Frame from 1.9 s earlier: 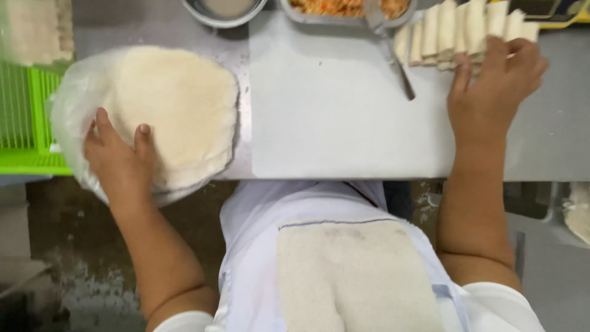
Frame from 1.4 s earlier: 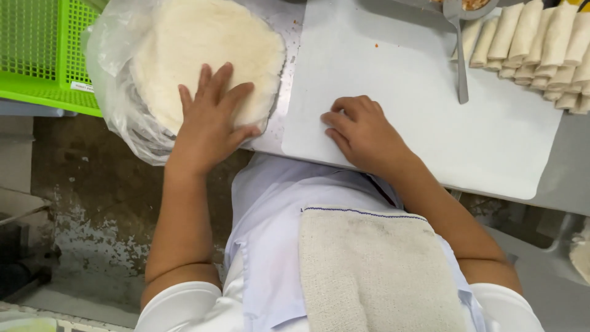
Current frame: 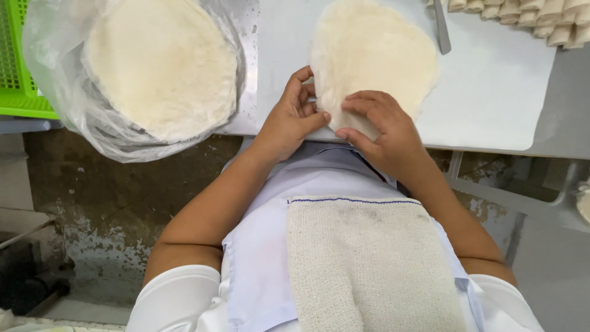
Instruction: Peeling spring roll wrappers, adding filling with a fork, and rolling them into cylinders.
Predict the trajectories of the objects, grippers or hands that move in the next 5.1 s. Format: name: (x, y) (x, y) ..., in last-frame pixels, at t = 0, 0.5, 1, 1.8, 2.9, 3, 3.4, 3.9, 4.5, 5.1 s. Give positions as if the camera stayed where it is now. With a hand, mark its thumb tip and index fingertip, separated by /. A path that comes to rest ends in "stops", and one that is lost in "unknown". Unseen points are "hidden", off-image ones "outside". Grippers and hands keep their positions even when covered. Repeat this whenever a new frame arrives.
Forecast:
small stack of round wrappers: (373, 65) (374, 63) (376, 64) (383, 70) (367, 103) (366, 99) (358, 107) (362, 91) (356, 106) (348, 114)
single thin spring roll wrapper: hidden hidden hidden hidden (348, 98) (352, 95) (360, 95) (337, 100) (346, 92) (359, 90)
left hand: (327, 118)/(319, 70) (335, 106)/(321, 68) (338, 107)/(326, 67) (340, 114)/(336, 75) (323, 125)/(333, 101) (320, 127)/(328, 99) (332, 85)/(318, 53) (330, 100)/(328, 69) (332, 90)/(315, 62) (320, 99)/(329, 81)
right hand: (341, 131)/(346, 103) (340, 124)/(346, 110) (349, 113)/(350, 111) (357, 96)/(351, 97) (366, 84)/(365, 80) (381, 75)/(373, 71) (390, 81)/(384, 76) (334, 116)/(339, 93) (357, 77)/(358, 65) (364, 68)/(377, 51)

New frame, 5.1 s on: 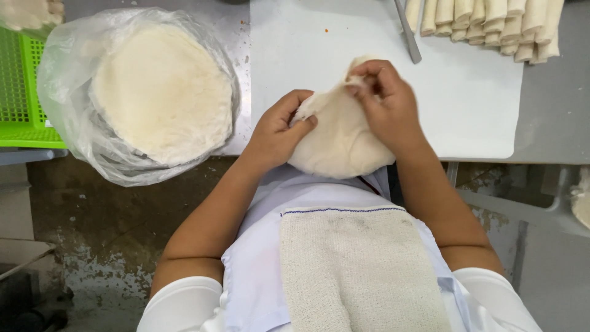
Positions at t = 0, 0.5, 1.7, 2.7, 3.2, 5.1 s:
small stack of round wrappers: (339, 131) (328, 127) (126, 75) stops
single thin spring roll wrapper: (348, 109) (357, 99) (433, 73) outside (343, 90) (343, 90)
left hand: (312, 118)/(320, 102) (308, 92)/(304, 76) (110, 77)/(68, 59) (319, 37)/(318, 3) (330, 164)/(331, 157) (334, 165)/(347, 141)
right hand: (351, 89)/(362, 74) (396, 80)/(395, 75) (456, 54)/(453, 42) unknown

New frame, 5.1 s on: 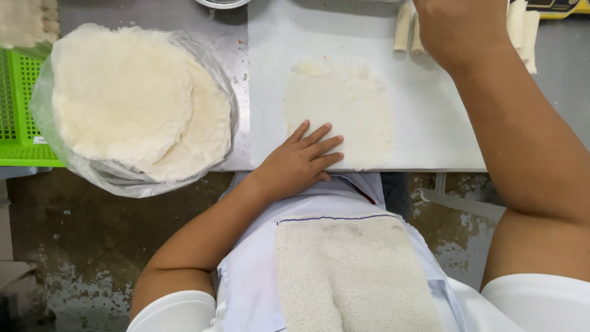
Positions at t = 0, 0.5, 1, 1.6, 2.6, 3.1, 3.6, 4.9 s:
single thin spring roll wrapper: (339, 113) (339, 113) (339, 113) (339, 113) (348, 98) (338, 102) (331, 94) (345, 93)
metal fork: hidden hidden hidden (371, 146) (402, 69) (417, 32) stops
left hand: (329, 179)/(341, 156) (323, 166)/(323, 158) (324, 164)/(321, 164) (319, 147)/(324, 153) (319, 99)/(318, 88) (321, 136)/(322, 129) (307, 108)/(305, 112) (331, 127)/(335, 125)

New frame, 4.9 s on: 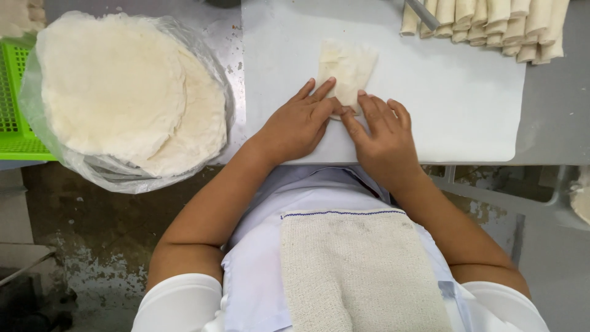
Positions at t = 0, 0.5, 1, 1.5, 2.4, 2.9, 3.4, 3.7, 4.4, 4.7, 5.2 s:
single thin spring roll wrapper: (345, 81) (339, 79) (341, 79) (337, 75) (337, 74) (337, 69) (333, 68) (330, 67) (329, 68) (328, 69) (339, 66)
left hand: (331, 117)/(336, 115) (333, 120)/(339, 103) (328, 114)/(326, 104) (324, 113)/(339, 102) (326, 100)/(327, 89) (331, 96)/(328, 92) (323, 68)/(327, 73) (312, 61)/(314, 60) (302, 3)/(303, 4) (313, 26)/(315, 25) (332, 84)/(333, 68)
right hand: (356, 118)/(343, 108) (344, 120)/(341, 113) (353, 96)/(354, 95) (343, 111)/(340, 108) (346, 98)/(348, 97) (337, 93)/(339, 88) (340, 72)/(339, 69) (332, 82)/(337, 72) (333, 80)/(336, 69) (333, 81)/(334, 68) (347, 84)/(342, 64)

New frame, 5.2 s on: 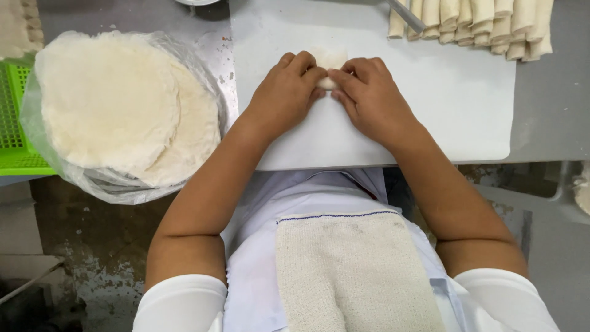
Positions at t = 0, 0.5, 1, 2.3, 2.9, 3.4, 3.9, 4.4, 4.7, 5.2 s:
single thin spring roll wrapper: (328, 74) (330, 78) (322, 118) (319, 129) (318, 129) (317, 131) (318, 131) (321, 130) (322, 131) (319, 127)
left hand: (324, 91)/(324, 76) (324, 90)/(321, 87) (311, 128)/(315, 124) (307, 141)/(313, 134) (304, 137)/(311, 135) (306, 141)/(310, 134) (307, 140)/(312, 135) (310, 138)/(313, 133) (313, 138)/(314, 132) (310, 131)/(309, 125)
right hand: (338, 90)/(333, 71) (331, 90)/(332, 83) (337, 101)/(342, 76) (341, 92)/(346, 80) (316, 17)/(292, 13) (370, 23)/(382, 34) (343, 112)/(292, 103) (353, 108)/(301, 102) (372, 115)/(323, 103) (325, 133)/(329, 128)

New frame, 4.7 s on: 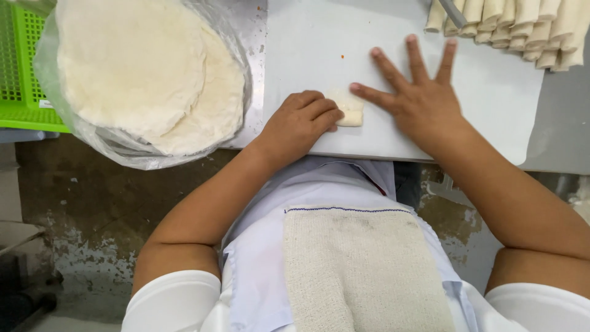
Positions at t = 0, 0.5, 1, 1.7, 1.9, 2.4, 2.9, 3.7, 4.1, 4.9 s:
single thin spring roll wrapper: (348, 112) (344, 107) (347, 100) (350, 84) (350, 85) (352, 94) (350, 99) outside outside outside
left hand: (335, 119)/(338, 112) (334, 111)/(333, 105) (334, 85)/(330, 87) (336, 68)/(335, 70) (341, 82)/(341, 75) (341, 90)/(337, 87) (337, 95)/(334, 93) (251, 81)/(252, 64) (178, 84)/(173, 72) (193, 85)/(184, 73)
right hand: (397, 102)/(350, 84) (348, 115)/(351, 111) (352, 97)/(354, 96) (361, 74)/(357, 78) (360, 76)/(356, 79) (355, 86)/(360, 90) (356, 96)/(357, 95) (396, 24)/(418, 8) outside/(418, 34) (378, 38)/(358, 7)

